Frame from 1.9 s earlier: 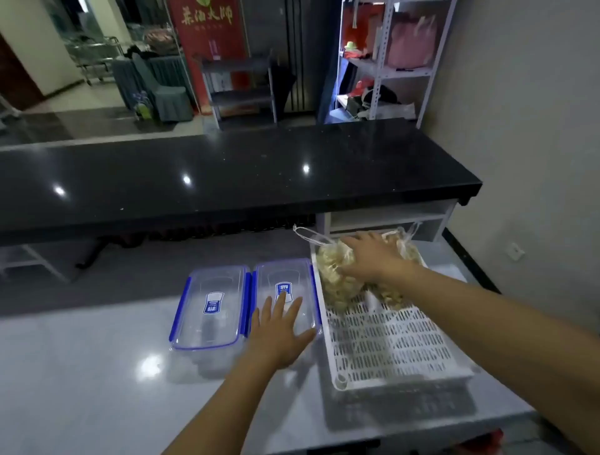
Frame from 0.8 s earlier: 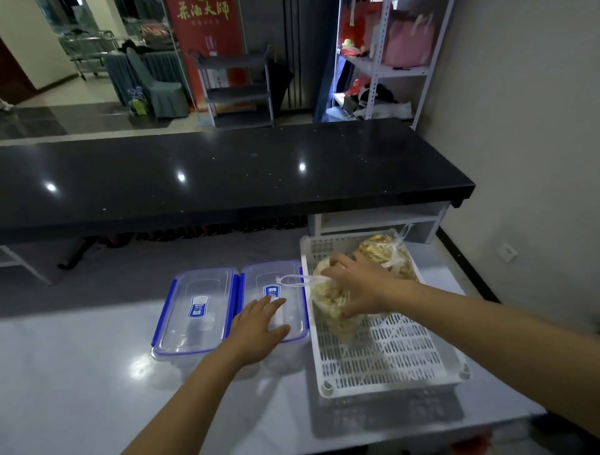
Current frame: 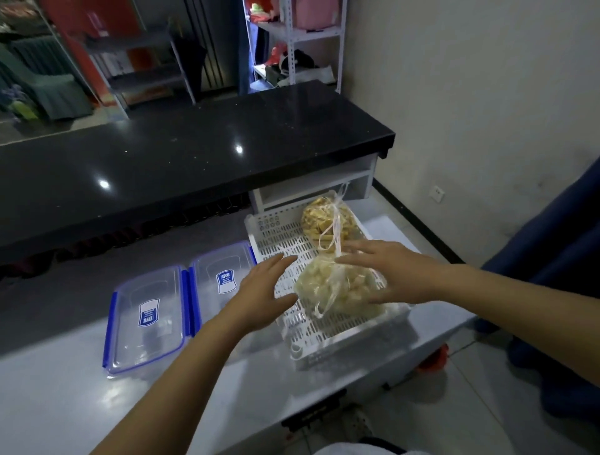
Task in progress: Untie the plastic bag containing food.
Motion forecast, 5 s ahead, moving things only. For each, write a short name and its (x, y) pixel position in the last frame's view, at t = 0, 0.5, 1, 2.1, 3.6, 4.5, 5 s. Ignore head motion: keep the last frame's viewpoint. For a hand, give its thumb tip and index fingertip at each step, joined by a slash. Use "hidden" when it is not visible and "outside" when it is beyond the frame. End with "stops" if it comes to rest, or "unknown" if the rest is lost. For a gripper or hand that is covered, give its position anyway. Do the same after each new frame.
plastic bag of white round food: (337, 286) (334, 290) (338, 299) (342, 283) (340, 279) (347, 272) (355, 265)
left hand: (295, 293)/(294, 253) (333, 270)/(332, 256) (327, 288)/(329, 279) (325, 273)/(332, 266) (317, 259)/(324, 248) (294, 246)/(310, 239) (328, 223)/(336, 236)
right hand: (358, 297)/(332, 258) (340, 270)/(343, 252) (348, 277)/(334, 269) (365, 246)/(367, 247) (366, 250)/(366, 246) (388, 216)/(377, 224) (402, 194)/(391, 190)

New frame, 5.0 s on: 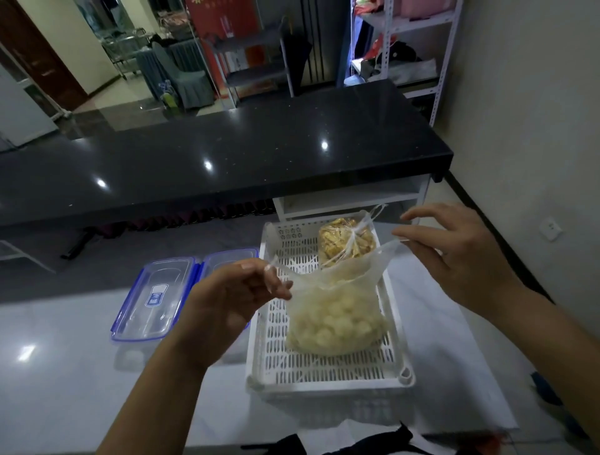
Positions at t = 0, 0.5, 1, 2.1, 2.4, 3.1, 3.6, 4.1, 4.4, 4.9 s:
plastic bag of white round food: (336, 311) (332, 321) (330, 316) (337, 338) (339, 336) stops
plastic bag of yellow snack sticks: (346, 240) (346, 240) (346, 240) (346, 240) (346, 240) (347, 252) (344, 257) (333, 273) (336, 269) (334, 262)
left hand: (259, 268)/(278, 283) (246, 268)/(275, 231) (235, 261)/(271, 233) (244, 313)/(280, 265) (242, 309)/(268, 278) (332, 235)/(340, 218) (338, 229)/(339, 233) (289, 274)/(291, 270) (325, 253)/(323, 229) (289, 223)/(301, 215)
right hand: (407, 242)/(398, 232) (406, 243)/(413, 249) (399, 248)/(421, 249) (487, 223)/(403, 231) (484, 236)/(409, 242) (356, 234)/(358, 227) (351, 237)/(350, 237) (353, 246)/(352, 246) (331, 254)/(335, 249) (351, 251)/(358, 251)

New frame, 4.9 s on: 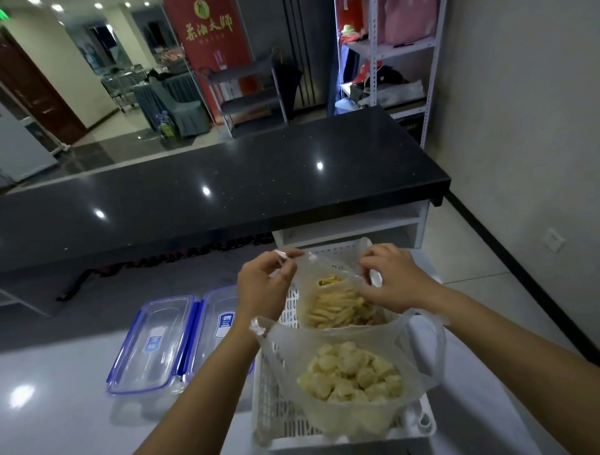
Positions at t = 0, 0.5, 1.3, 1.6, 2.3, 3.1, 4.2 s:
plastic bag of yellow snack sticks: (339, 298) (336, 297) (337, 297) (335, 297) (334, 298) (338, 296) (334, 274)
left hand: (291, 260)/(302, 253) (268, 238)/(269, 211) (254, 265)/(258, 216) (247, 272)/(252, 222) (247, 269)/(258, 226) (241, 265)/(251, 220) (270, 210)/(282, 214)
right hand: (356, 285)/(363, 284) (332, 244)/(332, 248) (379, 219)/(365, 217) (383, 221)/(368, 225) (388, 248)/(379, 245) (383, 208)/(368, 211) (391, 161)/(372, 182)

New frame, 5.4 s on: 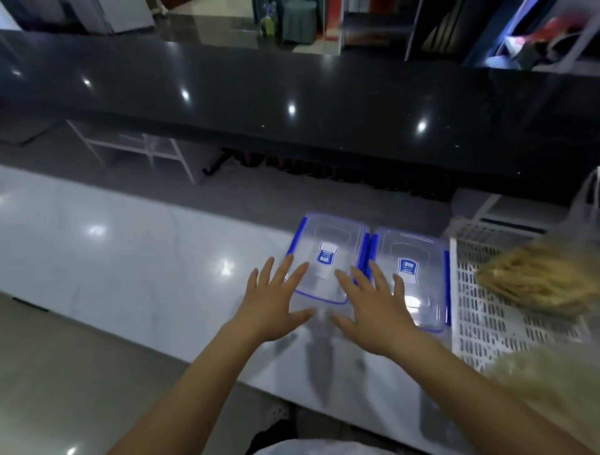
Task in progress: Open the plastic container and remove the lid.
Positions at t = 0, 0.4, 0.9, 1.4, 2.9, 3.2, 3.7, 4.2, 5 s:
clear lid with blue rim: (326, 256) (301, 268) (274, 297) (285, 301) (210, 256) (136, 237) (103, 241) (109, 242) (109, 242)
clear container with blue latches: (325, 269) (299, 280) (274, 308) (284, 313) (297, 310) (297, 310) (297, 310) (297, 310) (284, 307)
left hand: (314, 307)/(304, 258) (272, 330)/(267, 278) (234, 334)/(234, 281) (236, 314)/(244, 295) (177, 315)/(175, 249) (110, 286)/(114, 233) (65, 275)/(79, 234) (68, 259)/(80, 216) (229, 273)/(248, 288)
right hand: (329, 309)/(338, 266) (291, 315)/(308, 276) (280, 338)/(299, 300) (308, 340)/(316, 324) (195, 317)/(226, 257) (118, 285)/(140, 237) (68, 275)/(101, 240) (86, 270)/(119, 233) (316, 308)/(319, 297)

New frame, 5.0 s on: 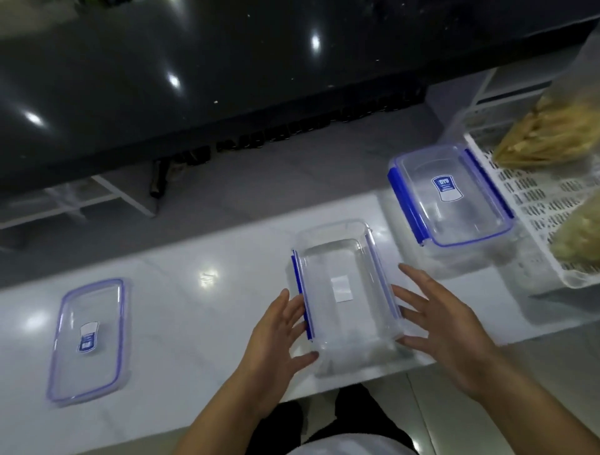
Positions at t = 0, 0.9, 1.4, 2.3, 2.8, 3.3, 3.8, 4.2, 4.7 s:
clear container with blue latches: (344, 289) (250, 274) stops
clear lid with blue rim: (449, 192) (449, 192) (427, 234) (415, 302) (421, 298) (419, 227) (277, 245) (71, 341) (73, 339)
clear container with blue latches: (446, 207) (446, 207) (422, 250) (410, 311) (413, 308) (405, 243) stops
left hand: (289, 291)/(309, 294) (194, 274)/(190, 251) (387, 281)/(365, 256) (360, 320)/(353, 288) (419, 382)/(391, 290) (430, 293)/(390, 225) (290, 333)/(242, 249) (93, 417)/(43, 342) (66, 405)/(55, 334)
right hand: (421, 279)/(397, 263) (361, 237)/(376, 205) (407, 288)/(432, 249) (485, 333)/(474, 317) (431, 389)/(457, 303) (449, 293)/(443, 224) (309, 324)/(312, 248) (111, 405)/(99, 344) (84, 393)/(90, 344)

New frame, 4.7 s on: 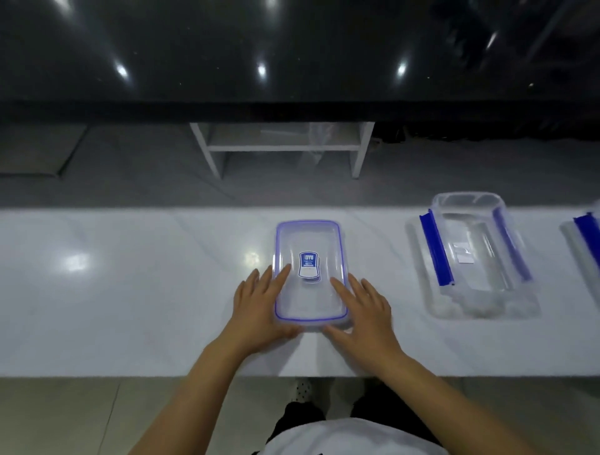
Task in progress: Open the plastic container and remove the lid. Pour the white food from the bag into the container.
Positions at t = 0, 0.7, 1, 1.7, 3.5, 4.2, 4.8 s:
clear lid with blue rim: (309, 268) (309, 253) (309, 253) (309, 253) (309, 253) (309, 253) hidden
left hand: (308, 328)/(283, 261) (442, 328)/(425, 257) outside outside outside outside outside/(582, 199)
right hand: (318, 322)/(334, 276) (485, 333)/(505, 284) outside outside outside outside outside

